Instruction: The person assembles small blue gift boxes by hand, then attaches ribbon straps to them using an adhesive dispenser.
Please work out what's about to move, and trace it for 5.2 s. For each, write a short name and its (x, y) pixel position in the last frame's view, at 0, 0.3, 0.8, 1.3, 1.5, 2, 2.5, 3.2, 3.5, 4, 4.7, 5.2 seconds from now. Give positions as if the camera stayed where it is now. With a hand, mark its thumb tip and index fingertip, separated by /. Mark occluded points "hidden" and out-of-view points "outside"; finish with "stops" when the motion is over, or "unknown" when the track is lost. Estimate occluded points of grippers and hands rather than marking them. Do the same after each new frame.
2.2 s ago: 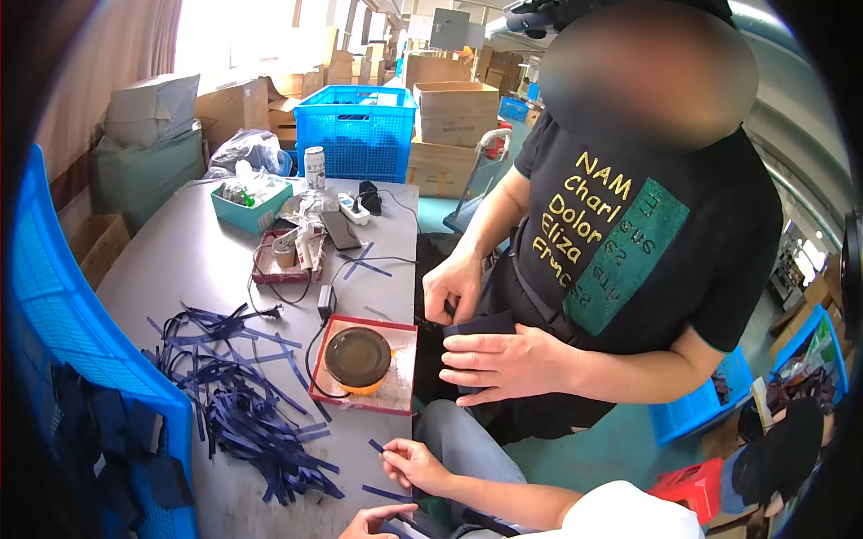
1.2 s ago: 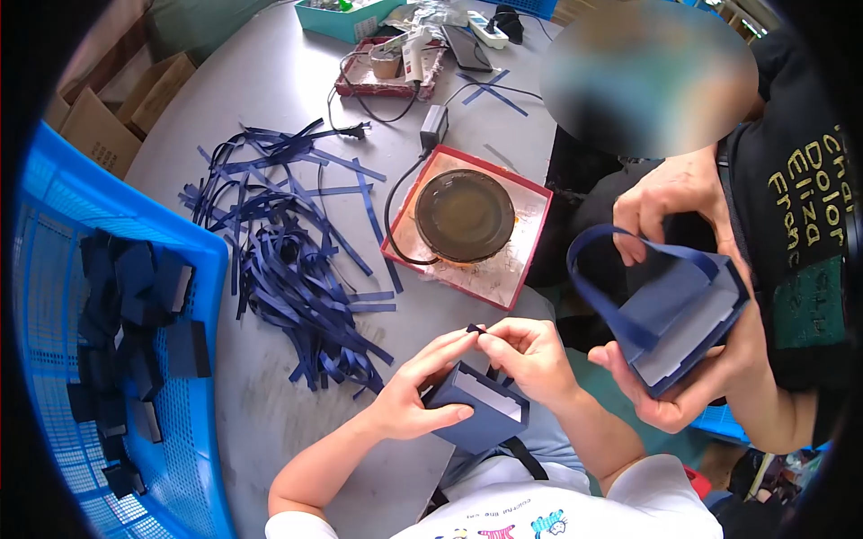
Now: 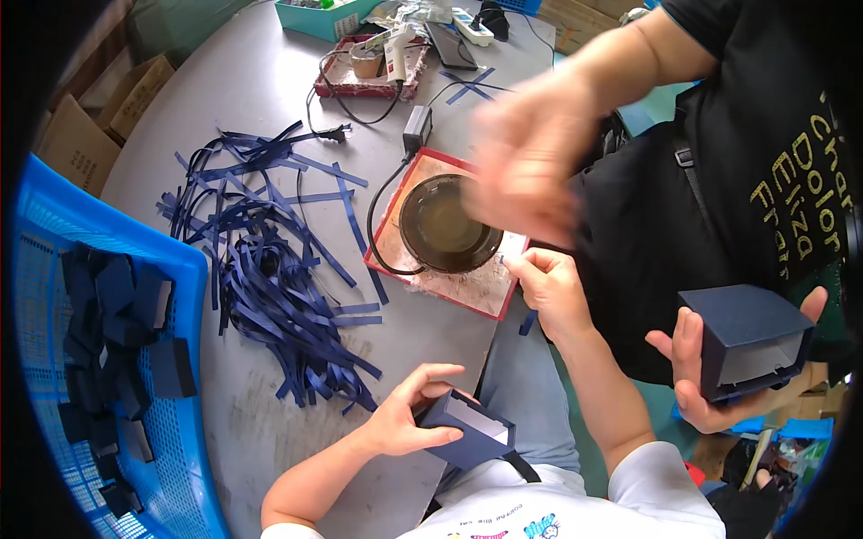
navy gift box: (468, 430) (429, 440) (416, 511) (419, 519) (417, 508) (405, 468) (422, 441) (477, 412) (475, 413) (446, 476) (445, 498) (422, 460)
navy ribbon strap: (527, 321) (522, 388) (494, 485) (488, 485) (471, 471) (464, 416) (510, 366) (520, 339) (522, 344) (503, 416) (485, 453) (423, 373)
left hand: (463, 433)/(466, 375) (426, 435)/(418, 388) (417, 515)/(406, 455) (422, 523)/(411, 468) (415, 504)/(402, 451) (398, 464)/(379, 415) (423, 438)/(412, 394) (485, 413)/(480, 366) (480, 414)/(475, 368) (447, 481)/(434, 430) (456, 504)/(438, 459) (414, 465)/(391, 420)
right hand: (513, 258)/(519, 274) (517, 329)/(524, 349) (477, 506)/(489, 495) (482, 499)/(492, 486) (475, 488)/(478, 464) (493, 389)/(481, 393) (543, 277)/(536, 287) (507, 245)/(507, 254) (508, 253)/(513, 261) (474, 442)/(487, 433) (462, 470)/(476, 459) (463, 472)/(466, 452)

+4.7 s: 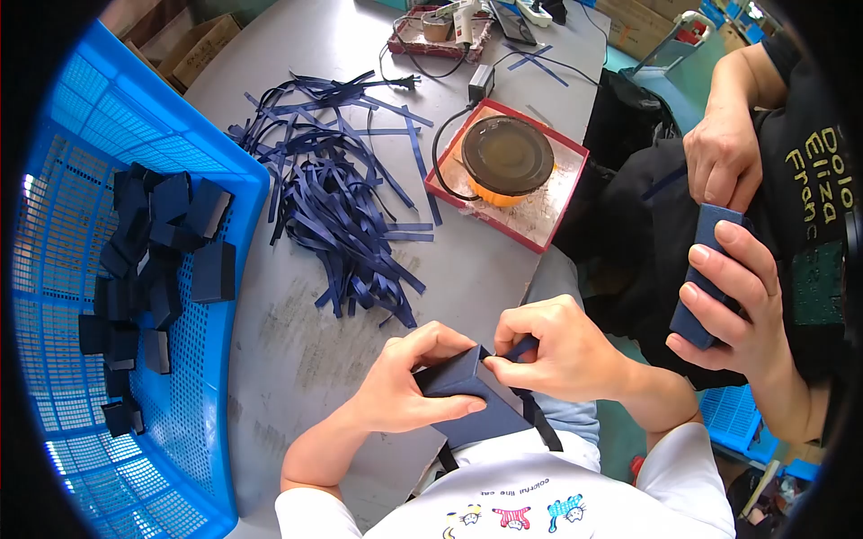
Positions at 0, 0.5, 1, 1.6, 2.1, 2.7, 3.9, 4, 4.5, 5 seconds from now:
navy gift box: (472, 399) (453, 365) (409, 448) (439, 423) (447, 432) (444, 418) (443, 410) (444, 409) (418, 386) (408, 401)
navy ribbon strap: (520, 349) (469, 270) (384, 441) (423, 424) (430, 432) (425, 416) (413, 405) (414, 401) (386, 363) (385, 386)
navy ribbon strap: hidden hidden hidden (407, 277) (382, 318) (461, 312) (527, 273) (528, 280) (473, 343) (487, 389)
left hand: (483, 406)/(472, 354) (445, 364)/(430, 317) (418, 422)/(461, 407) (436, 415)/(458, 380) (444, 426)/(474, 391) (443, 410)/(463, 377) (438, 405)/(459, 375) (434, 401)/(456, 369) (407, 374)/(416, 333) (407, 401)/(409, 348)
right hand: (496, 364)/(510, 356) (492, 386)/(498, 363) (440, 400)/(434, 390) (418, 267)/(424, 264) (398, 320)/(390, 315) (495, 244)/(484, 253) (549, 179)/(554, 192) (557, 192)/(561, 205) (489, 345)/(501, 351) (468, 407)/(482, 401)

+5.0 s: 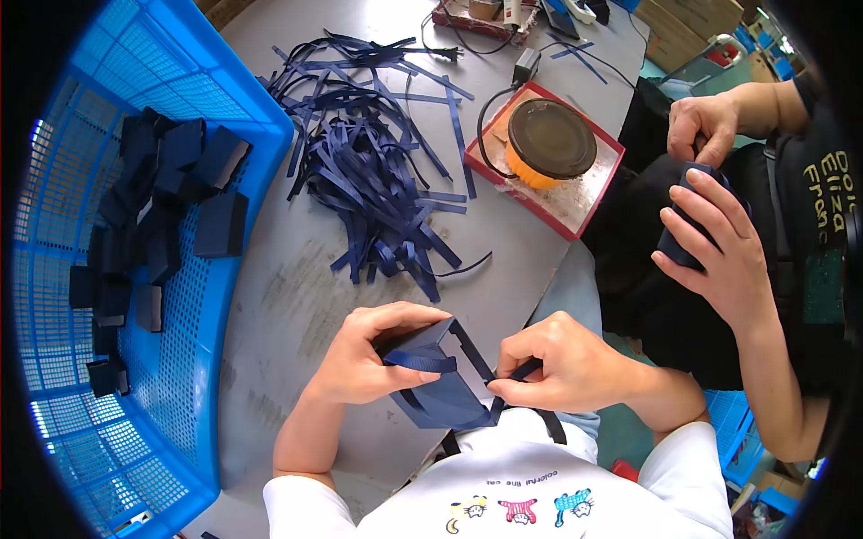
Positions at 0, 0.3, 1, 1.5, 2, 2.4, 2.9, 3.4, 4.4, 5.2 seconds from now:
navy gift box: (440, 377) (440, 372) (437, 338) (450, 327) (523, 308) (520, 307) (507, 362) (489, 416) (548, 322) (526, 368)
navy ribbon strap: (415, 360) (418, 359) (405, 311) (428, 310) (513, 288) (512, 285) (488, 338) (472, 383) (538, 290) (506, 345)
navy ribbon strap: (523, 371) (520, 362) (511, 297) (546, 281) (588, 259) (587, 263) (592, 364) (584, 425) (598, 262) (606, 364)
left hand: (438, 378)/(447, 320) (438, 379)/(446, 318) (431, 318)/(424, 280) (451, 312)/(445, 278) (533, 300)/(529, 270) (529, 299)/(525, 269) (506, 358)/(513, 306) (497, 404)/(499, 353) (564, 300)/(553, 275) (527, 365)/(532, 311)
right hand: (507, 388)/(518, 382) (506, 373)/(517, 368) (544, 275)/(529, 279) (622, 195)/(608, 193) (600, 165)/(601, 181) (600, 175)/(604, 188) (599, 290)/(600, 310) (624, 327)/(610, 356) (594, 167)/(606, 182) (579, 328)/(588, 330)

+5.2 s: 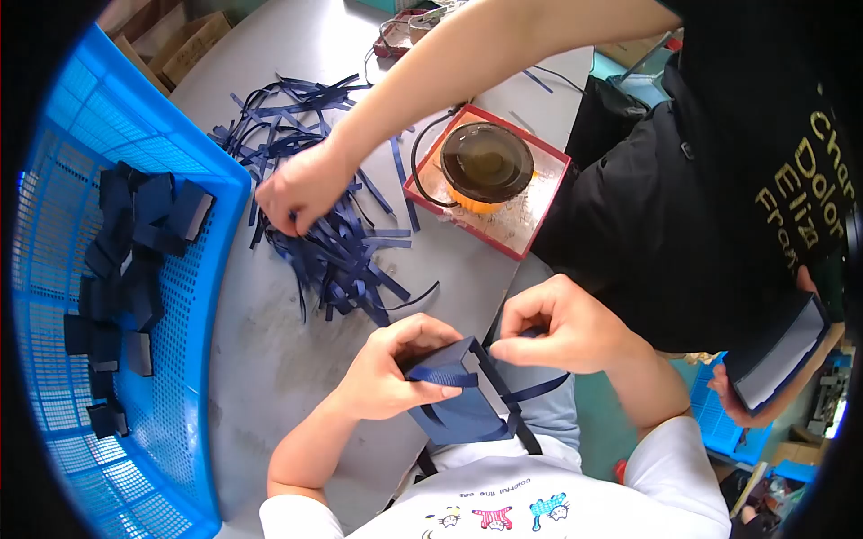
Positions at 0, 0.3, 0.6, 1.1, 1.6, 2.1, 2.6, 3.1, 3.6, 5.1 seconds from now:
navy gift box: (460, 396) (455, 424) (454, 428) (422, 430) outside hidden hidden hidden hidden hidden
navy ribbon strap: (438, 376) (436, 416) (434, 422) (391, 419) hidden hidden hidden hidden hidden hidden
navy ribbon strap: (539, 388) (536, 423) (514, 382) (468, 394) hidden hidden hidden hidden hidden hidden
left hand: (461, 393)/(462, 342) (457, 429)/(457, 373) (459, 433)/(457, 377) (418, 427)/(415, 376) outside (377, 535)/(371, 516) (150, 381)/(142, 381) (118, 418)/(123, 446) (108, 402)/(108, 419) (132, 335)/(131, 344)
right hand: (504, 356)/(516, 356) (496, 395)/(511, 392) (493, 397)/(506, 388) (525, 281)/(501, 275) (380, 375)/(385, 369) (386, 377)/(389, 374) (388, 365)/(400, 367) (320, 428)/(292, 403) (325, 428)/(305, 400) (326, 459)/(314, 426)

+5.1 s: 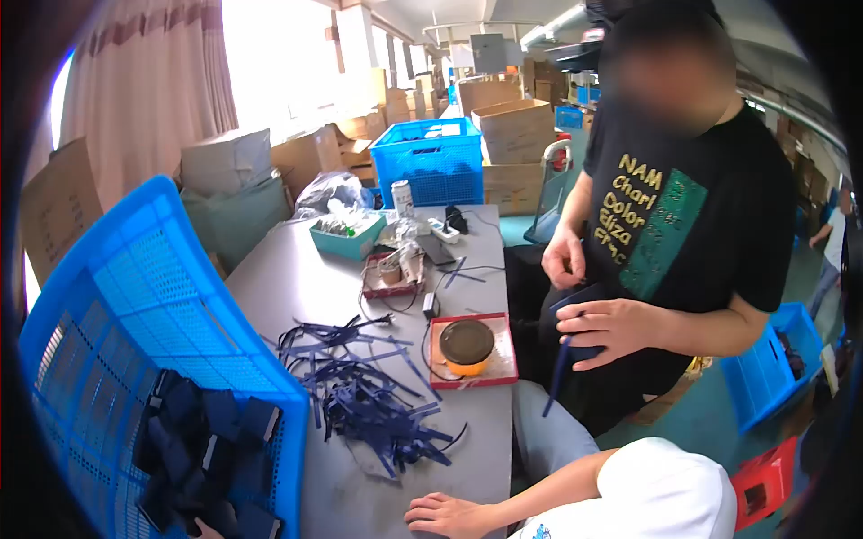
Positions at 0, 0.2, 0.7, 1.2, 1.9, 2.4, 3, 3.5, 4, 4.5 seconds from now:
navy gift box: hidden hidden hidden hidden outside (214, 532) (225, 529) (374, 507) (482, 516) (509, 512)
navy gift box: hidden hidden hidden (337, 477) (307, 490) stops

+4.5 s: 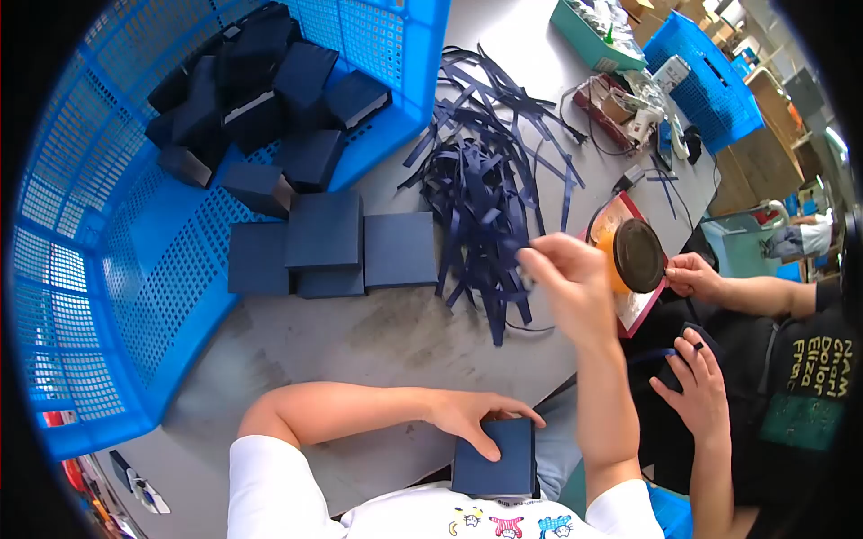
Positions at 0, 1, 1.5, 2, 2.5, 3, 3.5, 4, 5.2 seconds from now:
navy gift box: (494, 458) (491, 455) (483, 443) (539, 432) (565, 410) (556, 406) (557, 406) (561, 389) (565, 376)
navy ribbon strap: hidden (561, 182) (591, 381) (578, 404) (641, 339) (657, 336) (651, 336) (653, 354) (615, 393)
left hand: (500, 462)/(544, 427) (498, 463)/(542, 429) (500, 441)/(536, 422) (559, 436)/(580, 389) (585, 408)/(605, 367) (569, 404)/(594, 370) (570, 403)/(594, 369) (583, 377)/(590, 344) (585, 385)/(604, 336)
right hand: (529, 254)/(528, 257) (546, 202)/(537, 190) (594, 386)/(572, 415) (572, 434)/(555, 409) (643, 349)/(635, 350) (676, 291)/(668, 304) (668, 282)/(662, 296) (673, 314)/(673, 326) (609, 396)/(610, 395)

